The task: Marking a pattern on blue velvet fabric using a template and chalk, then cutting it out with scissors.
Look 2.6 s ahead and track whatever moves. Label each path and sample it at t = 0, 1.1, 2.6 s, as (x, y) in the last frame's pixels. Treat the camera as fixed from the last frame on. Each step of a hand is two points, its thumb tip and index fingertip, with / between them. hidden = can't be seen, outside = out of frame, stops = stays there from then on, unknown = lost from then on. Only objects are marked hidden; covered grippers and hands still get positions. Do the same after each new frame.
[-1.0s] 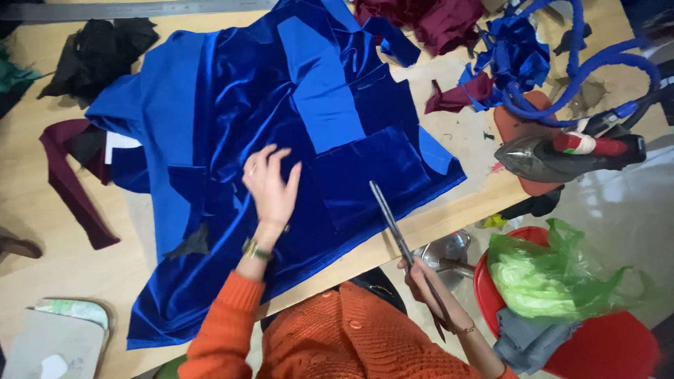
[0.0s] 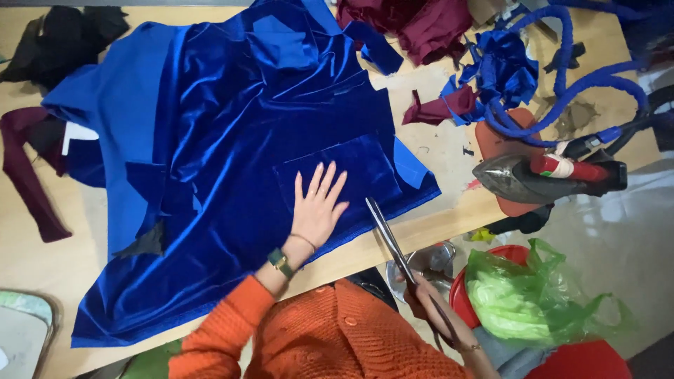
large metal scissors: (401, 261) (389, 244) (378, 223)
left hand: (347, 201)/(345, 169) (266, 173)/(242, 148) (344, 199)/(333, 168)
right hand: (417, 283)/(397, 279) (392, 259)/(378, 255) (378, 228)/(375, 245)

